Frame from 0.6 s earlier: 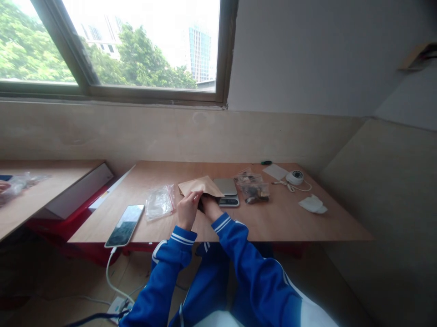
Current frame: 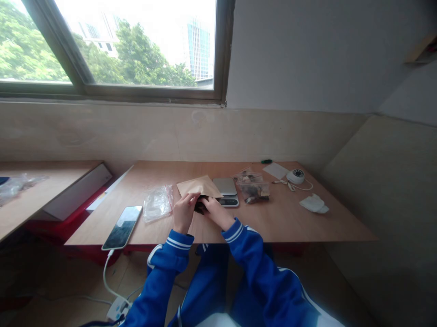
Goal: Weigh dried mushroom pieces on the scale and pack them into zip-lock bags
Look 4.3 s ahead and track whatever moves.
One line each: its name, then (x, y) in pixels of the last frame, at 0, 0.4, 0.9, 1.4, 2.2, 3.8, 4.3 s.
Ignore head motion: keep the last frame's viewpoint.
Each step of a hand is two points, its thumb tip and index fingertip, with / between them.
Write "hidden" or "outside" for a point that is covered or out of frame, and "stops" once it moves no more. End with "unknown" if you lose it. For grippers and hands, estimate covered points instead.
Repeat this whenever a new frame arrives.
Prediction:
handful of dried mushroom pieces: (202, 205) (202, 202) (229, 181) (223, 186) stops
left hand: (197, 196)/(200, 194) (192, 191)/(194, 191) (187, 191)/(189, 190) (188, 197)/(190, 195) (189, 199)/(190, 197) (193, 200)/(194, 197) (191, 196)/(192, 194)
right hand: (203, 209)/(197, 201) (204, 208)/(198, 197) (228, 185)/(230, 177) (223, 193)/(220, 185) (229, 192)/(223, 185) (195, 200)/(192, 195) (199, 207)/(195, 201)

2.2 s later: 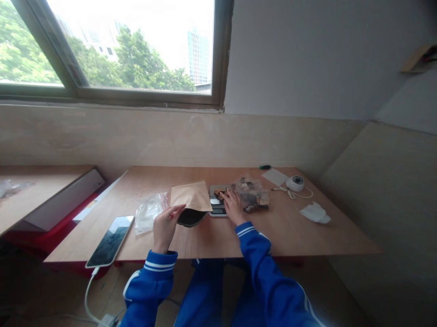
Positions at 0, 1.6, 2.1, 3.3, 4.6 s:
small pinch of dried mushroom pieces: hidden hidden (194, 216) (232, 197) (251, 227)
right hand: (227, 201)/(221, 193) (191, 210)/(188, 204) (194, 219)/(190, 212) (229, 198)/(233, 192) (252, 219)/(252, 219)

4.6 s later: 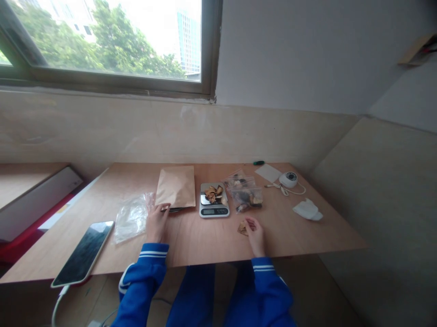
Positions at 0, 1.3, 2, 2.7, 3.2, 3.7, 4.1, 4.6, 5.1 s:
clear zip-lock bag with red seal: hidden (135, 215) (143, 212) (182, 210) (191, 208) (190, 208) (196, 206) (185, 210) (189, 211)
small pinch of dried mushroom pieces: (243, 228) (205, 184) hidden hidden hidden hidden hidden hidden hidden
right hand: (244, 220)/(245, 219) (203, 178)/(202, 175) (178, 222)/(176, 212) (186, 222)/(182, 223) (213, 208)/(212, 212) (225, 203)/(222, 196) (215, 194)/(213, 185) (209, 198)/(209, 188) (215, 191)/(214, 186)

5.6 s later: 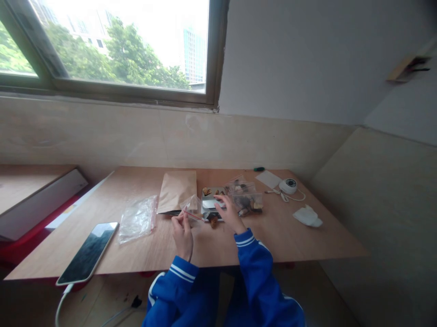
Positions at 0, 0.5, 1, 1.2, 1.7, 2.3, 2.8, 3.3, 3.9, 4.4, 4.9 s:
clear zip-lock bag with red seal: (192, 211) (189, 212) (188, 214) (186, 217) (190, 216) (187, 219) (185, 220) (189, 222) (186, 223) (191, 219) (196, 234)
handful of dried mushroom pieces: (212, 193) (212, 193) (215, 195) (214, 195) (213, 191) (189, 213) (186, 219) (190, 222) (186, 223) (192, 220) (196, 238)
left hand: (185, 214)/(185, 218) (184, 217)/(184, 221) (181, 218)/(181, 220) (177, 219)/(177, 219) (182, 219)/(182, 220) (179, 218)/(179, 222) (171, 223)/(173, 228) (177, 224)/(178, 230) (176, 226)/(178, 230) (183, 227)/(185, 226) (180, 224)/(182, 225)
right hand: (213, 206)/(211, 199) (214, 216)/(214, 216) (214, 196)/(215, 189) (215, 195)/(214, 193) (214, 188)/(211, 185) (186, 210)/(183, 206) (205, 195)/(202, 193) (199, 193)/(197, 196) (191, 208)/(190, 207) (198, 218)/(203, 204) (213, 221)/(212, 221)

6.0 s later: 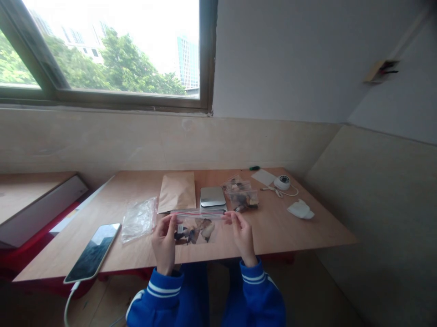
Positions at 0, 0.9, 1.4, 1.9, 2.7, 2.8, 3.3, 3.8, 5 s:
clear zip-lock bag with red seal: (197, 228) (205, 230) (204, 231) (204, 232) (203, 235) (204, 234) (208, 232) (203, 230) (199, 235)
handful of dried mushroom pieces: (195, 233) (205, 233) (204, 235) (203, 236) (203, 238) (203, 238) (207, 235) (202, 233) (198, 238)
left hand: (177, 219)/(178, 217) (183, 221)/(182, 220) (182, 223)/(181, 223) (181, 224)/(180, 224) (181, 223)/(181, 224) (182, 222)/(182, 223) (191, 223)/(192, 224) (183, 222)/(185, 221) (183, 226)/(184, 228)
right hand: (231, 214)/(224, 214) (232, 218)/(230, 219) (231, 218)/(229, 219) (230, 218)/(225, 217) (223, 222)/(220, 221) (224, 221)/(222, 220) (224, 220)/(222, 218) (222, 218)/(219, 217) (216, 221)/(216, 221)

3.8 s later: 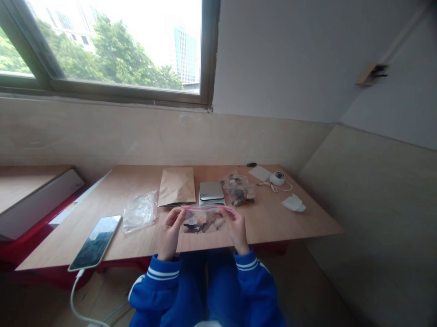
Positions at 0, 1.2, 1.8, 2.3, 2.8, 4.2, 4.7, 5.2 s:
clear zip-lock bag with red seal: (204, 220) (201, 224) (198, 225) (201, 225) (202, 226) (195, 223) (197, 224) (232, 211)
handful of dried mushroom pieces: (203, 223) (200, 227) (198, 229) (201, 228) (202, 229) (196, 228) (197, 228) (232, 213)
left hand: (186, 212)/(187, 212) (185, 216)/(186, 218) (185, 216)/(183, 215) (191, 217)/(189, 219) (193, 218)/(192, 216) (195, 219)/(196, 216) (192, 217)/(192, 214) (186, 217)/(192, 220)
right hand: (222, 209)/(219, 208) (217, 211)/(216, 212) (212, 215)/(210, 212) (213, 214)/(211, 215) (213, 217)/(210, 211) (203, 212)/(199, 216) (203, 212)/(201, 217) (236, 203)/(233, 205)

